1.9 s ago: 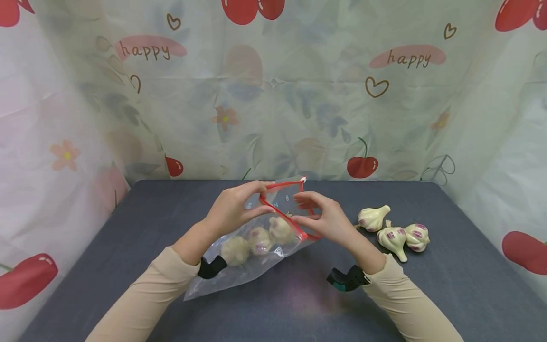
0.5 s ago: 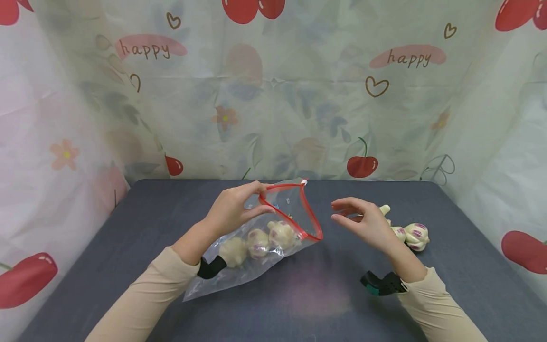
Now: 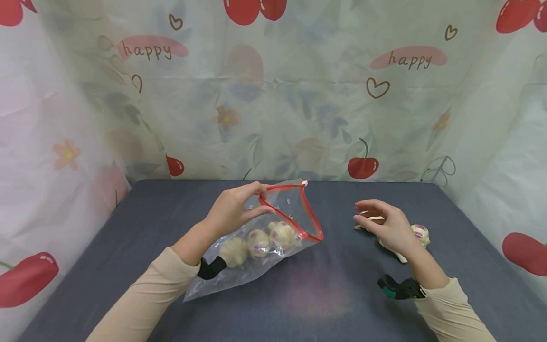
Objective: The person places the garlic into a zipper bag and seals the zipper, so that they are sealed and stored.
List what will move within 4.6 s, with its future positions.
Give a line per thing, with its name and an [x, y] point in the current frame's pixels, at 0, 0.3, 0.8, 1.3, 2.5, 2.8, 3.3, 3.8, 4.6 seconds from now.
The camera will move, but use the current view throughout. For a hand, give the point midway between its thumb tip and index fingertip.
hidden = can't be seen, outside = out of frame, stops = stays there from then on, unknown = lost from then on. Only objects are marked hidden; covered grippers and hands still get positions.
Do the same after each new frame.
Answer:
garlic bulb with purple streaks: [391, 245] [391, 245] [391, 245] [391, 245] [391, 239] [391, 239] [391, 238] [390, 232] [381, 222]
right hand: [352, 211] [363, 212] [378, 215] [386, 218] [385, 227] [385, 227] [384, 227] [387, 219] [378, 212]

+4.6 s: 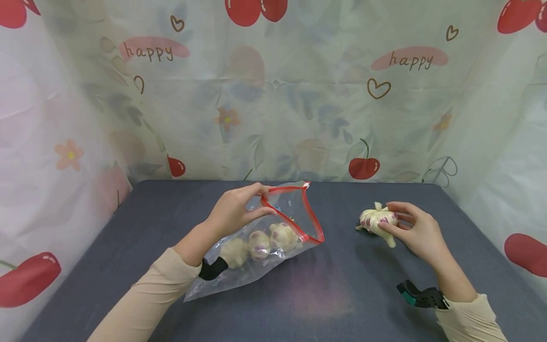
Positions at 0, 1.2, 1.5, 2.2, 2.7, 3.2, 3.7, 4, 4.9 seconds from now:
garlic bulb with purple streaks: [382, 222] [349, 213] [343, 213] [321, 216] [310, 217] [303, 215] [297, 212] [293, 210] [243, 231]
right hand: [379, 212] [347, 205] [342, 205] [323, 210] [312, 211] [302, 211] [297, 209] stops

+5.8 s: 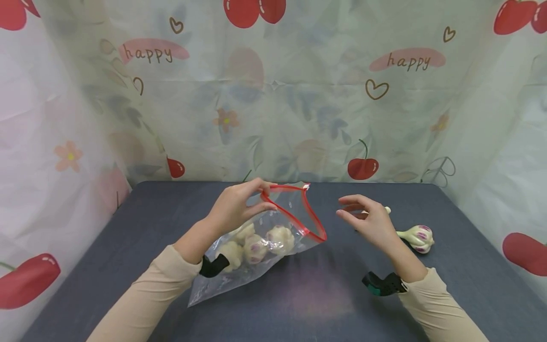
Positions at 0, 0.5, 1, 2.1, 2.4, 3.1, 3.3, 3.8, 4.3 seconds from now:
right hand: [336, 206] [357, 200] [373, 200] [367, 210] [365, 212] [365, 213] [366, 213] [374, 209] [378, 208]

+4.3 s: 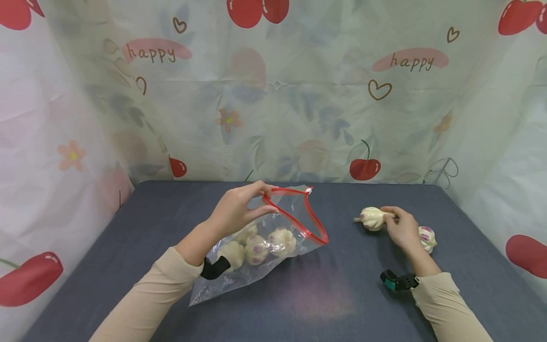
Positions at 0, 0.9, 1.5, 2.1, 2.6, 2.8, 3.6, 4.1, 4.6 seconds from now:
garlic bulb with purple streaks: [372, 219] [372, 208] [366, 204] [361, 202] [355, 201] [353, 201] [342, 202] [335, 203] [324, 206]
right hand: [380, 209] [381, 200] [376, 196] [371, 194] [364, 194] [362, 194] [353, 195] [344, 196] [334, 199]

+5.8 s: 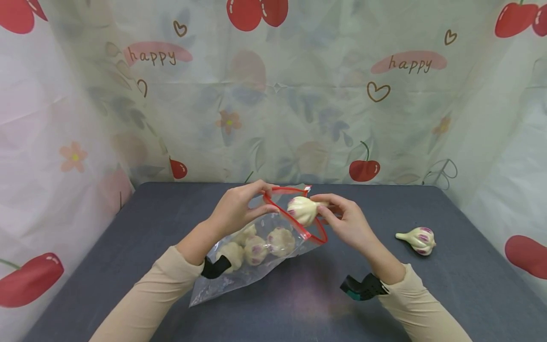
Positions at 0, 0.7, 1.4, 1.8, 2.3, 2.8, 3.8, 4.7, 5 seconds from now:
garlic bulb with purple streaks: [302, 210] [288, 211] [259, 227] stops
right hand: [311, 204] [298, 208] [311, 211] [332, 212] [363, 209] [397, 210] [420, 223] [414, 228] [412, 224]

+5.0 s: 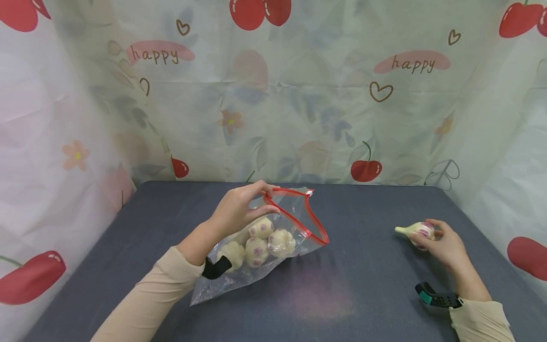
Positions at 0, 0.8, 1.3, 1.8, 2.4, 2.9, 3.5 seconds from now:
garlic bulb with purple streaks: [421, 234] [411, 222] [401, 215] [390, 211] [374, 209] [363, 209] [346, 212]
right hand: [414, 225] [404, 213] [394, 208] [384, 204] [368, 202] [358, 203] [340, 207]

